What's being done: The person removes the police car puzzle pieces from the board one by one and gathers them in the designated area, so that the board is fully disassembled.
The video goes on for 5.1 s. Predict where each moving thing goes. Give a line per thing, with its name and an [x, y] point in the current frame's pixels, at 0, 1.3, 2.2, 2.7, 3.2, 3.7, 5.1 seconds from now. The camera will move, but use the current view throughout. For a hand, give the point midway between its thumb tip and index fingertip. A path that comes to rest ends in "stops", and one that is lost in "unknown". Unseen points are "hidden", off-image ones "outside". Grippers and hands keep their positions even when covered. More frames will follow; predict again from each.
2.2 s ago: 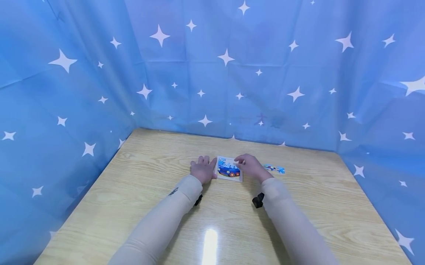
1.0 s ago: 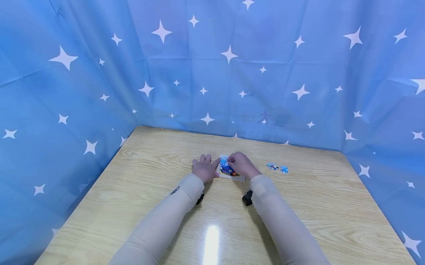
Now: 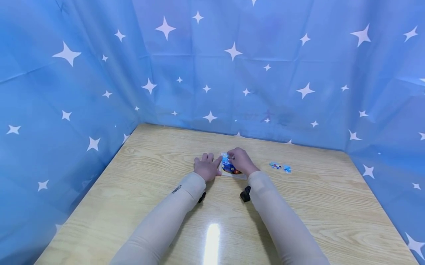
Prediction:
light blue puzzle piece: [226, 157] [225, 157] [226, 156] [229, 156] [234, 156] [240, 157] [257, 162]
right hand: [233, 157] [233, 157] [234, 156] [237, 154] [243, 155] [248, 156] [265, 161]

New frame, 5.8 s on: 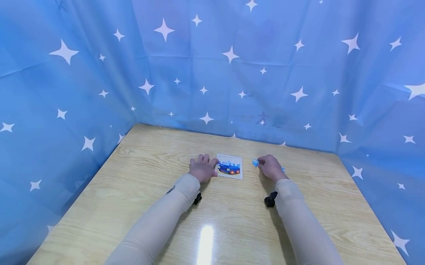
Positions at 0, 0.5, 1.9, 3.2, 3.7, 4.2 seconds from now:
right hand: [263, 162] [265, 160] [243, 168] stops

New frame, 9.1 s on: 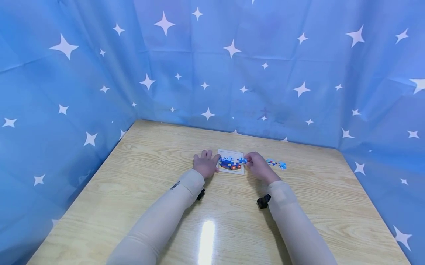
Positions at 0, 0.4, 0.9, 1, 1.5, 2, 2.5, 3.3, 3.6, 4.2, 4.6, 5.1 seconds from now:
blue car hood puzzle piece: [242, 160] [245, 162] [248, 162] [249, 162] [251, 163] [254, 164] [258, 166] [264, 168] [266, 168] [275, 169] [280, 170] [283, 175]
right hand: [251, 160] [254, 162] [257, 162] [258, 163] [260, 164] [263, 164] [268, 166] [274, 168] [276, 169] [284, 170] [289, 171] [293, 176]

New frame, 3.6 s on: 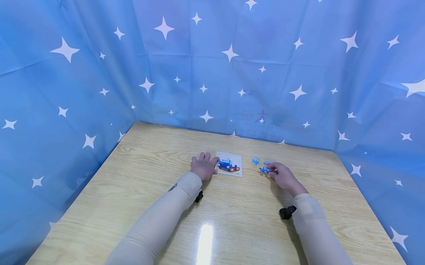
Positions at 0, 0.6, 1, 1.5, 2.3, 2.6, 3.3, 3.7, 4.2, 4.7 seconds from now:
blue car hood puzzle piece: [264, 170] [273, 170] [277, 172] [281, 176] [281, 177] [280, 177] hidden hidden [280, 177] [280, 177]
right hand: [273, 171] [282, 172] [287, 173] [291, 178] [289, 177] [289, 176] [272, 164] [255, 163] [239, 162] [235, 163]

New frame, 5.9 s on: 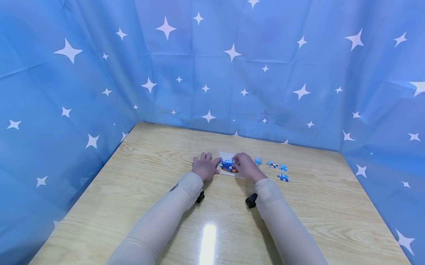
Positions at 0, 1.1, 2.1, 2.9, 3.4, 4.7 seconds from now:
blue and white puzzle piece: [230, 163] [231, 163] [235, 162] [246, 163] [251, 164] [266, 171]
right hand: [237, 163] [237, 162] [243, 161] [254, 163] [259, 164] [273, 171]

